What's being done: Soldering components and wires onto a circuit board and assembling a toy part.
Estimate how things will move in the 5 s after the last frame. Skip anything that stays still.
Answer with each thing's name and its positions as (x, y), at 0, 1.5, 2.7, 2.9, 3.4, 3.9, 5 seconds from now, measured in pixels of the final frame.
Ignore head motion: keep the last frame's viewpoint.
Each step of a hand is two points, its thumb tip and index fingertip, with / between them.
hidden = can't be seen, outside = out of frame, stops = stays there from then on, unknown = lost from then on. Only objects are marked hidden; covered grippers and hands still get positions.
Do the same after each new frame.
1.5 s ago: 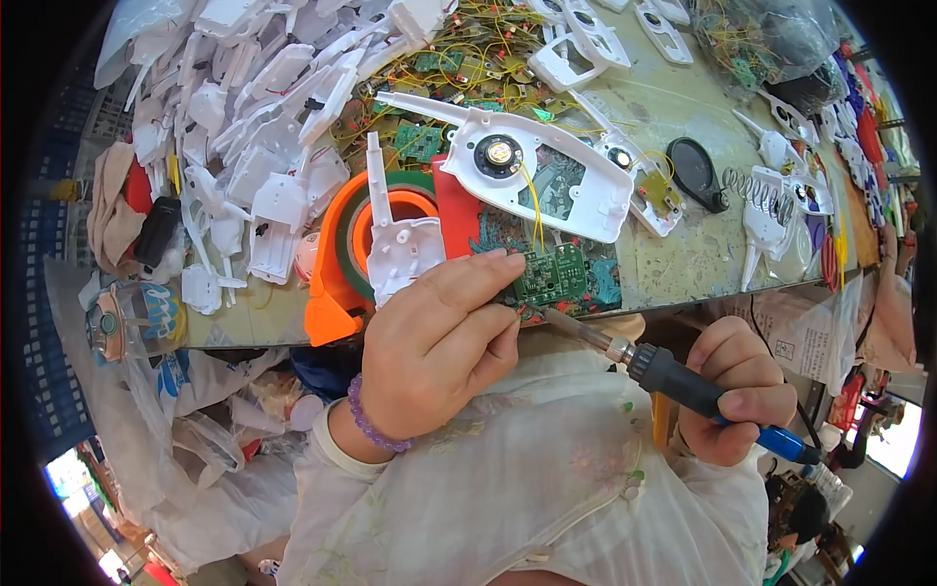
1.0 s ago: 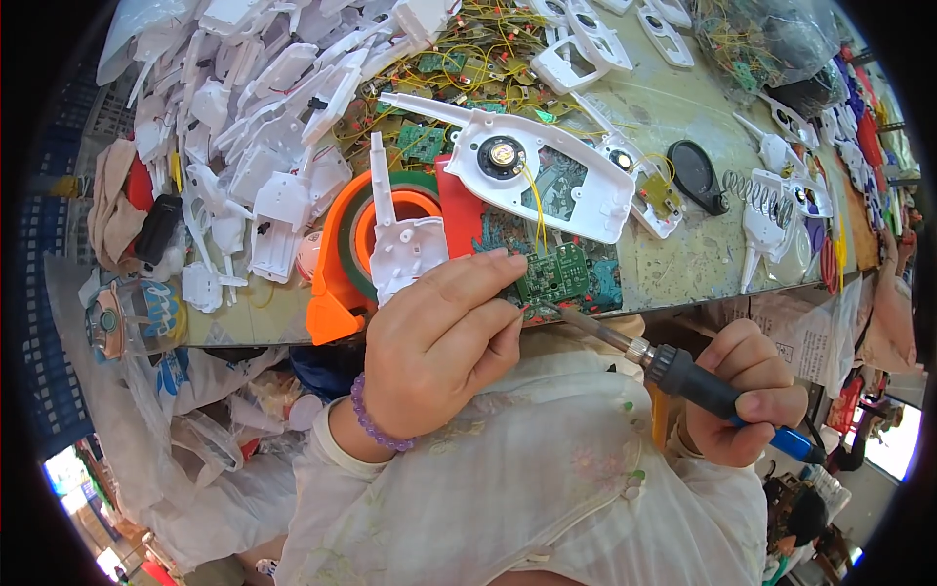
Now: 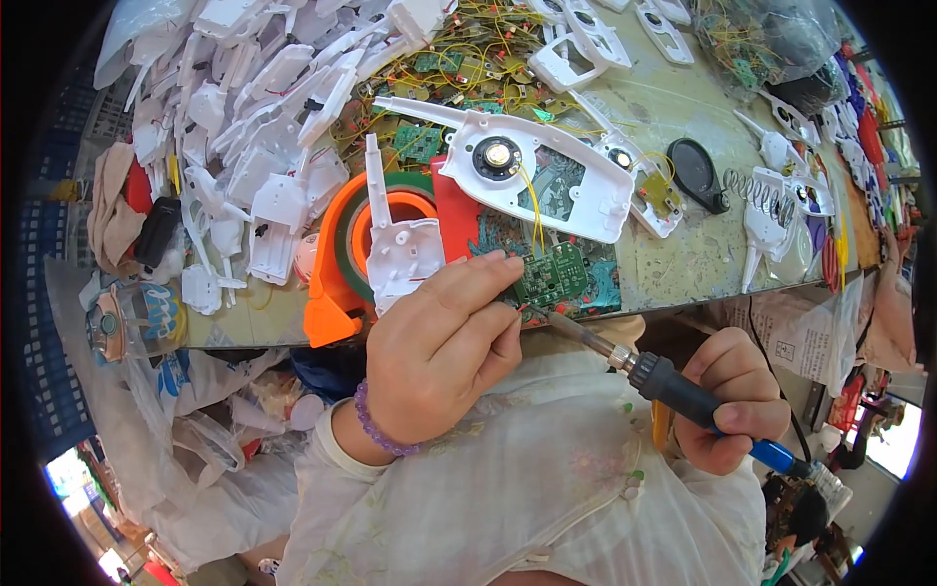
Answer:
soldering iron with blue and black handle: (674, 390) (852, 307) (791, 222) stops
white toy front shell with speaker: (534, 170) (534, 170) (527, 199) (433, 355) (320, 389) hidden hidden
green circuit board with yellow wires: (552, 275) (530, 265) (519, 315) (424, 363) (336, 403) hidden hidden
white toy back shell with antenna: (403, 255) (403, 255) (399, 267) (357, 323) hidden hidden hidden
left hand: (501, 316)/(499, 308) (487, 310)/(488, 302) (445, 328)/(430, 319) (386, 369)/(367, 368) (318, 405)/(313, 398) (380, 345)/(368, 333) (399, 378)/(405, 354)
right hand: (735, 464)/(721, 415) (874, 328)/(867, 317) (573, 245)/(597, 219) (497, 392)/(502, 392) (537, 458)/(536, 409) (554, 391)/(555, 377) (811, 160)/(807, 159)

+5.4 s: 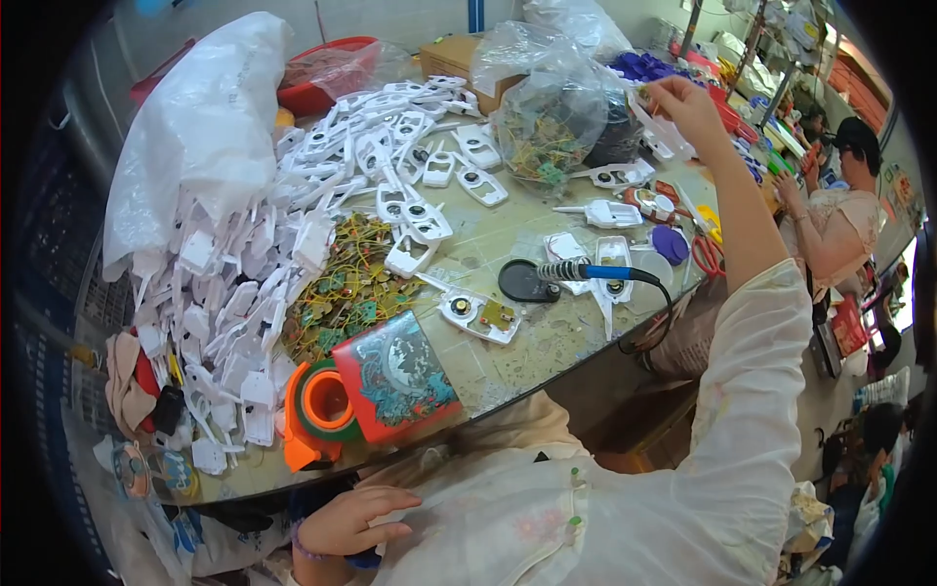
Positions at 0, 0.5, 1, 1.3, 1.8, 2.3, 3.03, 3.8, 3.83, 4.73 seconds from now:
white toy front shell with speaker: (662, 129) (360, 325) (359, 378) (360, 331) (377, 310) (360, 326) (379, 355) (369, 341) stops
green circuit board with yellow wires: (644, 97) (547, 183) (388, 338) (406, 324) (398, 365) (408, 354) (416, 394) (415, 393) (415, 394) (395, 400)
white toy back shell with antenna: hidden hidden hidden hidden hidden hidden hidden (209, 378) (209, 379) (310, 482)
left hand: (408, 530)/(415, 500) (348, 366)/(336, 301) (354, 366)/(339, 310) (321, 306)/(335, 296) (342, 318)/(330, 281) (356, 370)/(353, 328) (370, 393)/(364, 372) (214, 374)/(198, 374) (217, 372)/(198, 372) (295, 457)/(319, 444)
right hand: (650, 88)/(647, 92) (381, 280)/(386, 276) (384, 326)/(380, 311) (408, 318)/(404, 302) (427, 376)/(414, 364) (420, 355)/(409, 334) (435, 398)/(415, 385) (438, 391)/(426, 372) (435, 393)/(423, 374) (385, 476)/(342, 460)

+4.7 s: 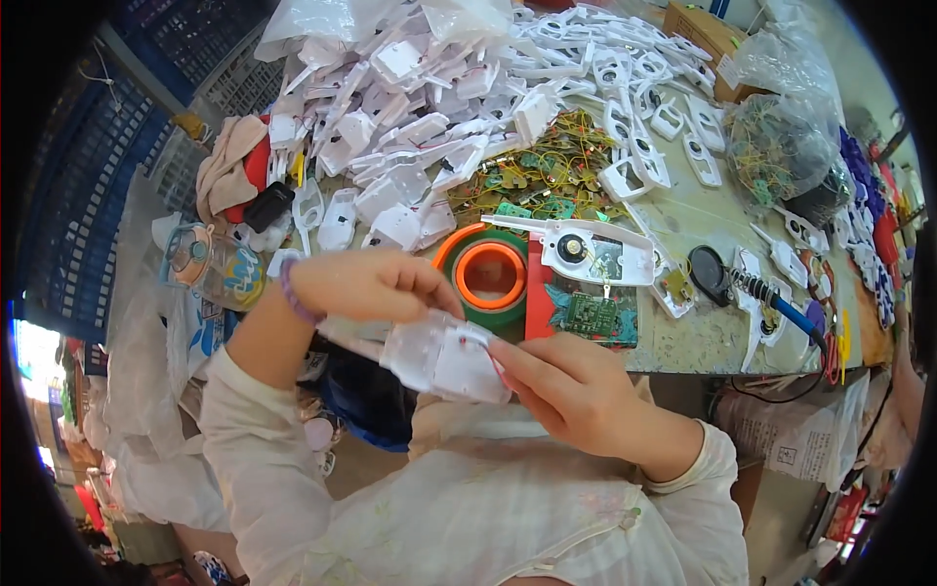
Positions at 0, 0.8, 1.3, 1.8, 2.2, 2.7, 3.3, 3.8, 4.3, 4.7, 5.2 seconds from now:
white toy front shell with speaker: (593, 253) (593, 253) (593, 253) (593, 253) (593, 253) (593, 253) (593, 253) (593, 253) (610, 246) (448, 199) hidden
green circuit board with yellow wires: (591, 315) (593, 311) (594, 308) (590, 302) (588, 302) (592, 300) (591, 298) (586, 287) (626, 299) (458, 271) hidden
white toy back shell with antenna: (442, 359) (478, 259) (483, 261) (490, 266) (487, 288) stops
left hand: (421, 318)/(452, 317) (522, 314)/(533, 289) (531, 318)/(539, 297) (535, 324)/(543, 304) (548, 329)/(558, 314) (550, 329)/(557, 316) (552, 331)/(561, 316) (521, 274)/(511, 232) (583, 304)/(619, 225) (415, 241)/(422, 209) (224, 223)/(212, 217)
right hand: (523, 387)/(497, 350) (550, 327)/(555, 300) (593, 317)/(603, 299) (569, 319)/(575, 302) (612, 320)/(620, 295) (631, 326)/(641, 303) (669, 349)/(677, 333) (586, 301)/(608, 236) (610, 302)/(645, 278) (557, 343)/(600, 259) (764, 415)/(783, 416)

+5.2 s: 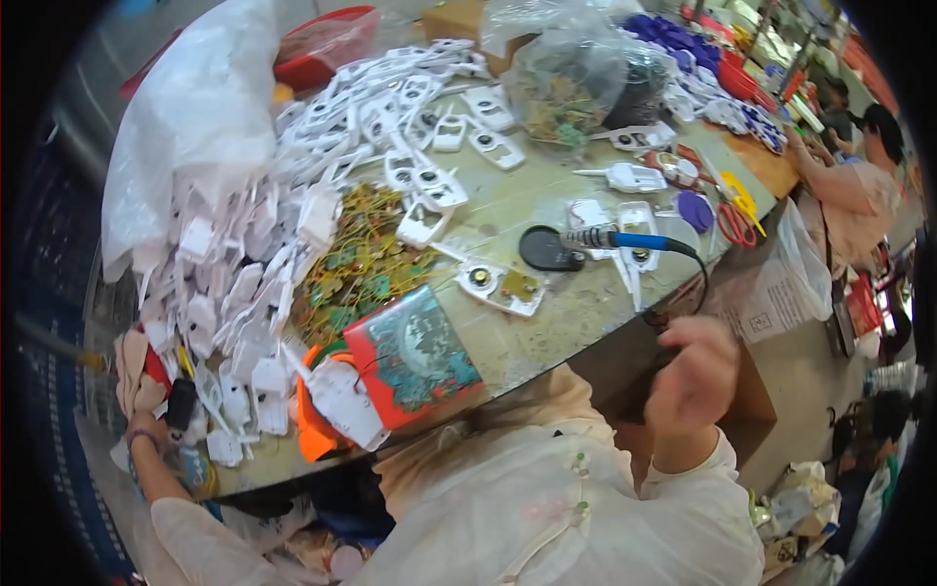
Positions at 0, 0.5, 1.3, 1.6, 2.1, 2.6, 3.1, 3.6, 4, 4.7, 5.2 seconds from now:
white toy front shell with speaker: (637, 231) (637, 231) (664, 203) (668, 101) (412, 419) (370, 379) (351, 396) (357, 396) (363, 378) (373, 306) (361, 307)
green circuit board with yellow wires: hidden hidden (665, 208) (672, 108) (417, 406) (412, 360) (438, 350) (436, 356) (427, 352) (419, 353) (416, 358)
left hand: (162, 423)/(151, 423) (155, 388)/(141, 368) (249, 405)/(242, 373) (331, 438)/(324, 402) (383, 389)/(442, 356) (358, 396)/(339, 331) (324, 422)/(325, 345) (328, 417)/(328, 344) (326, 375)/(329, 324) (363, 286)/(363, 270) (388, 392)/(381, 380)
right hand: (662, 361)/(677, 357) (656, 244)/(666, 248) (686, 227)/(691, 231) (719, 143)/(722, 143) (455, 365)/(443, 344) (419, 397)/(417, 317) (472, 321)/(423, 303) (479, 322)/(422, 308) (445, 357)/(419, 321) (444, 362)/(433, 338) (441, 355)/(423, 333)

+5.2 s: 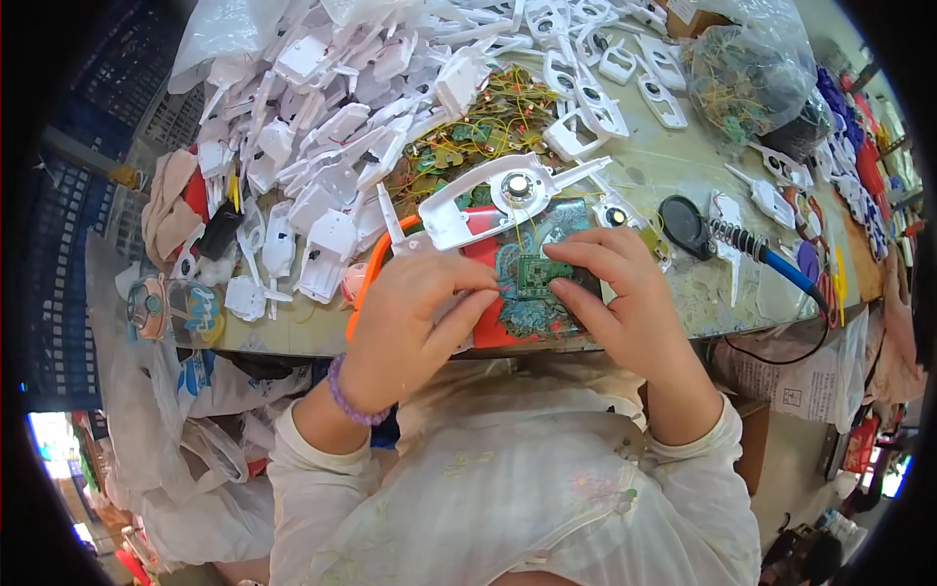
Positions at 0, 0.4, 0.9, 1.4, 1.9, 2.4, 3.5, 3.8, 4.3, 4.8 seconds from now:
white toy front shell with speaker: (490, 201) (490, 201) (490, 201) (490, 201) (490, 201) (490, 201) (480, 238) (501, 246) (490, 244) (472, 234)
green circuit board with yellow wires: (542, 277) (537, 278) (531, 259) (531, 259) (538, 202) (542, 169) (517, 191) (531, 307) (525, 312) (523, 307)
left hand: (489, 304)/(488, 287) (482, 317)/(483, 303) (476, 310)/(476, 298) (461, 313)/(469, 300) (445, 312)/(448, 296) (468, 316)/(486, 297) (477, 312)/(475, 300) (482, 319)/(477, 308) (470, 334)/(467, 322) (492, 327)/(505, 318)
right hand: (566, 284)/(559, 251) (559, 283)/(550, 249) (559, 299)/(564, 280) (506, 373)/(499, 342) (505, 371)/(489, 334) (550, 157)/(563, 161) (529, 218)/(546, 197) (546, 322)/(555, 303) (555, 311)/(530, 280) (546, 299)/(509, 233)

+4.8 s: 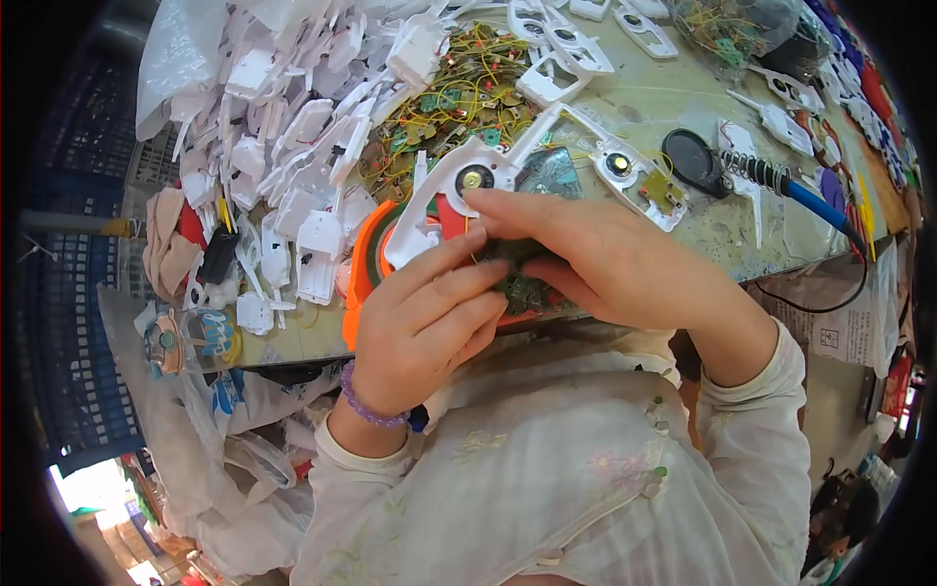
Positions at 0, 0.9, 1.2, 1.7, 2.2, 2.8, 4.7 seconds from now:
soldering iron with blue and black handle: (796, 190) (796, 190) (806, 196) (697, 357) (634, 361) (629, 361) (671, 354)
green circuit board with yellow wires: (515, 281) (519, 261) stops
right hand: (540, 269)/(478, 204) (806, 226)/(826, 226) (812, 189)/(815, 180) (790, 426)/(781, 391) (715, 447)/(705, 403) (710, 445)/(702, 401) (747, 431)/(742, 386)

